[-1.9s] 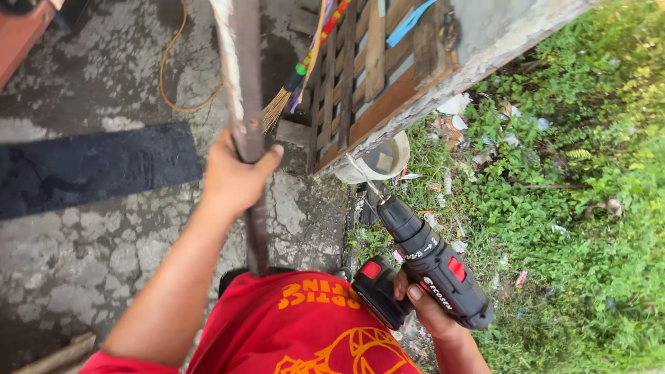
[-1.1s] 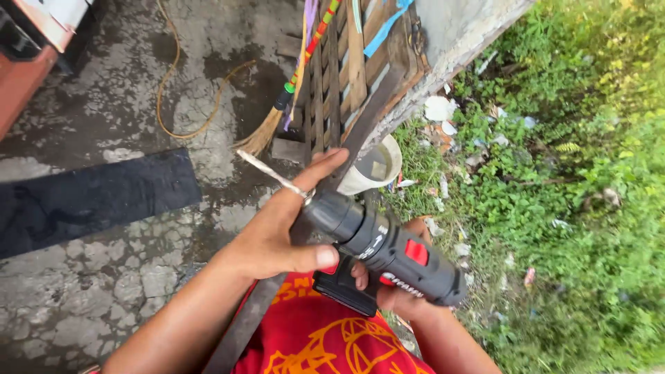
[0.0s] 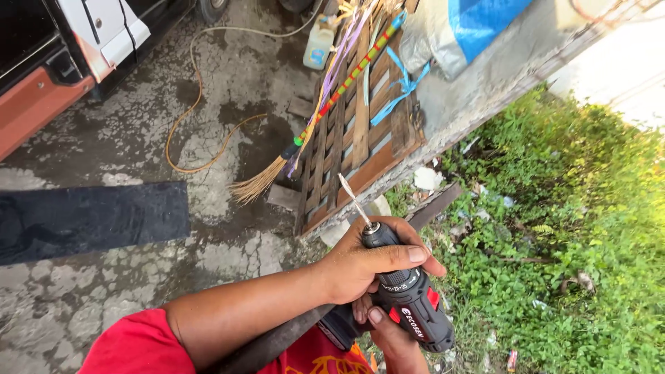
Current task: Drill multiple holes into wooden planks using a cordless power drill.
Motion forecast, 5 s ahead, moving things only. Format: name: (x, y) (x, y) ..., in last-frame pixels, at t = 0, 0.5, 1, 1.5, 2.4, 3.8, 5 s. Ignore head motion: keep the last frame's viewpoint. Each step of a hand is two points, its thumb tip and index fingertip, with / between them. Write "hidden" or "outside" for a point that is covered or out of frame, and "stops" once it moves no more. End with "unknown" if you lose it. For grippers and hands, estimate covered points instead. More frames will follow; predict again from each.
black and red cordless drill: (407, 291) (403, 289) (406, 289) (420, 277) (404, 276) (398, 289) (291, 203)
long wooden plank with white paint: (317, 312) (313, 315) (317, 315) (292, 321) (284, 325) (275, 329) (64, 250)
metal drill bit: (354, 199) (362, 186) (360, 189) (380, 198) (384, 186) (324, 216) (151, 145)
left hand: (417, 253)/(423, 256) (418, 237)/(416, 243) (418, 241)/(417, 231) (389, 206)/(418, 200) (401, 226)/(405, 189) (395, 242)/(399, 256) (124, 108)/(193, 94)
right hand: (374, 313)/(369, 287) (367, 306)/(374, 279) (368, 302)/(372, 279) (407, 306)/(389, 268) (412, 290)/(386, 271) (385, 321)/(365, 300) (276, 235)/(254, 204)

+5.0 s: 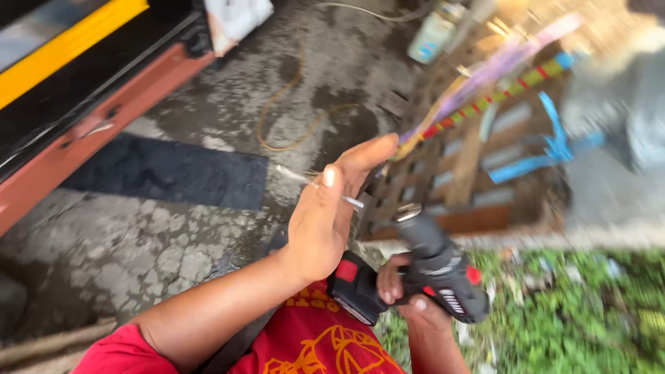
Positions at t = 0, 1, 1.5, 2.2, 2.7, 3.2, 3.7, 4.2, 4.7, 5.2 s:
black and red cordless drill: (436, 272) (336, 71) (274, 18) outside (96, 58) outside outside outside (193, 13) (201, 18)
long wooden plank with white paint: hidden (127, 182) outside outside outside outside outside outside outside outside
metal drill bit: (319, 186) (296, 106) (251, 63) (59, 2) (90, 40) (117, 72) (139, 98) stops
metal drill bit: hidden hidden hidden hidden hidden hidden (148, 76) (148, 76) (126, 32) outside
left hand: (334, 171)/(391, 152) (212, 180)/(175, 188) outside outside outside (37, 102)/(33, 75) (80, 89)/(81, 80) (94, 93)/(96, 92) (170, 76)/(173, 79) (138, 18)/(134, 28)
right hand: (414, 305)/(389, 255) (308, 109)/(299, 72) (249, 60)/(240, 18) outside (118, 57)/(94, 49) outside outside (172, 17)/(191, 9) (174, 31)/(193, 25) (180, 32)/(193, 33)

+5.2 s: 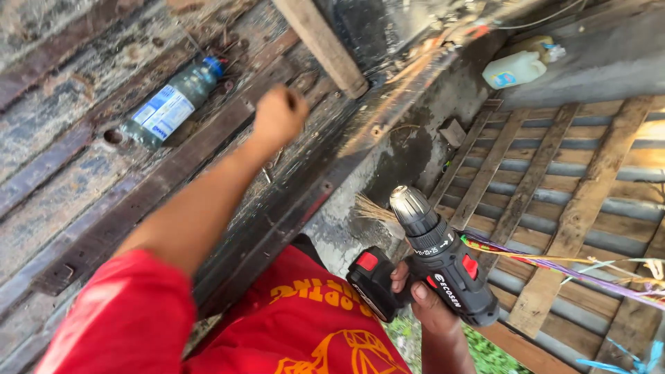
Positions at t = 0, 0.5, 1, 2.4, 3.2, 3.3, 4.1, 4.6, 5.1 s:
black and red cordless drill: (442, 265) (469, 318) outside outside outside outside outside outside outside
metal drill bit: (367, 199) (516, 268) outside (605, 362) (592, 354) (594, 353) (514, 283) (513, 203) (550, 237)
left hand: (302, 96)/(292, 102) (511, 263)/(533, 235) outside outside outside outside outside outside (198, 217)/(168, 178)
right hand: (420, 289)/(411, 247) (446, 352)/(435, 283) outside/(489, 368) outside outside outside outside (437, 327)/(432, 300) outside/(484, 340)

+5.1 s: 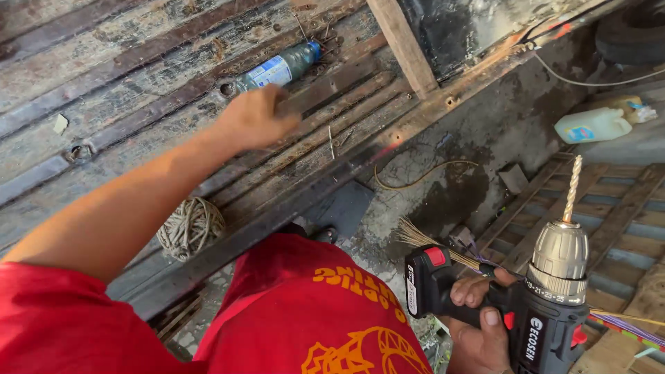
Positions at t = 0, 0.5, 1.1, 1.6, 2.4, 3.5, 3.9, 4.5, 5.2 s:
black and red cordless drill: (540, 306) (502, 274) (469, 280) outside outside outside outside outside outside
long wooden plank with white paint: (272, 119) (264, 128) (271, 74) hidden (519, 295) (507, 285) (526, 300) (535, 318) (540, 297)
metal drill bit: (572, 188) (521, 164) (503, 165) (591, 270) (481, 330) (490, 300) (478, 296) (485, 304) (505, 327)
left hand: (299, 121)/(285, 98) (274, 148)/(260, 119) (268, 96)/(257, 69) unknown
right hand: (491, 314)/(500, 274) (460, 284)/(465, 252) (429, 275)/(450, 243) (462, 370)/(507, 341) outside outside outside outside outside

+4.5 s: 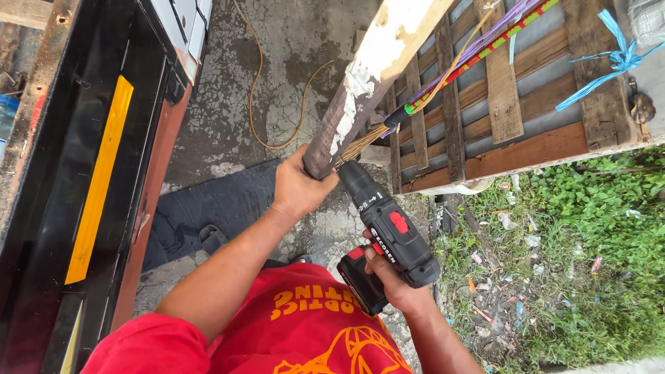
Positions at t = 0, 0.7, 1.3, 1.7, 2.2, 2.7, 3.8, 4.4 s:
black and red cordless drill: (391, 231) (411, 254) (384, 243) (389, 245) (393, 247) (394, 240) (397, 260) (399, 253)
long wooden plank with white paint: (332, 135) (295, 122) (286, 118) (297, 119) (312, 123) (335, 137) (300, 127) (326, 132)
metal drill bit: (338, 159) (353, 158) (312, 153) (319, 153) (326, 162) hidden (324, 163) (336, 167)
left hand: (334, 172)/(324, 156) (289, 127)/(304, 128) (309, 157)/(298, 138) (313, 158)/(307, 136) (320, 166)/(317, 142) (339, 176)/(333, 152) (313, 160)/(306, 140) (329, 173)/(323, 149)
right hand: (370, 252)/(369, 233) (389, 273)/(392, 254) (366, 271)/(368, 262) (372, 273)/(374, 261) (374, 273)/(372, 253) (371, 262)/(371, 246) (376, 283)/(377, 270) (376, 274)/(379, 254)

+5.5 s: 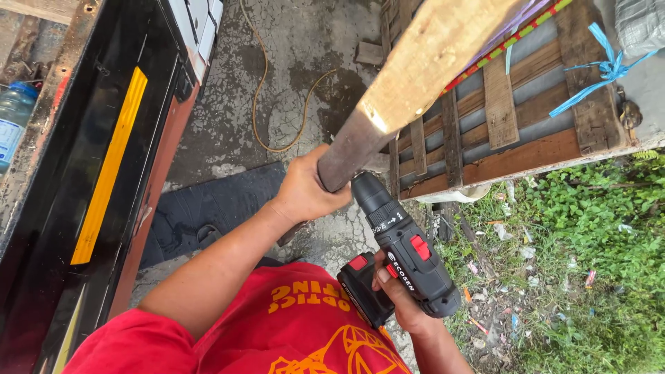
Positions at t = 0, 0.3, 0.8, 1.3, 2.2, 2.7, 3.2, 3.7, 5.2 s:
black and red cordless drill: (405, 251) (408, 258) (410, 260) (409, 256) (393, 252) (372, 230) (362, 229) (364, 232) (377, 171)
long wooden plank with white paint: (355, 140) (349, 142) (349, 140) (344, 142) (336, 136) (313, 120) (296, 115) (299, 116) (292, 79)
metal drill bit: (351, 174) (353, 175) (355, 176) (350, 173) (338, 168) (321, 160) (303, 151) (308, 151) (319, 111)
left hand: (350, 186)/(343, 163) (346, 183)/(337, 161) (349, 183)/(340, 160) (339, 181)/(329, 157) (338, 178)/(333, 152) (337, 167)/(321, 128) (318, 160)/(298, 132) (316, 158)/(293, 135) (297, 144)/(271, 115)
right hand: (380, 272)/(381, 255) (383, 279)/(385, 261) (383, 283)/(385, 264) (386, 280)/(385, 263) (370, 276)/(373, 258) (352, 259)/(351, 246) (343, 259)/(343, 243) (343, 259)/(343, 243) (361, 201)/(359, 188)

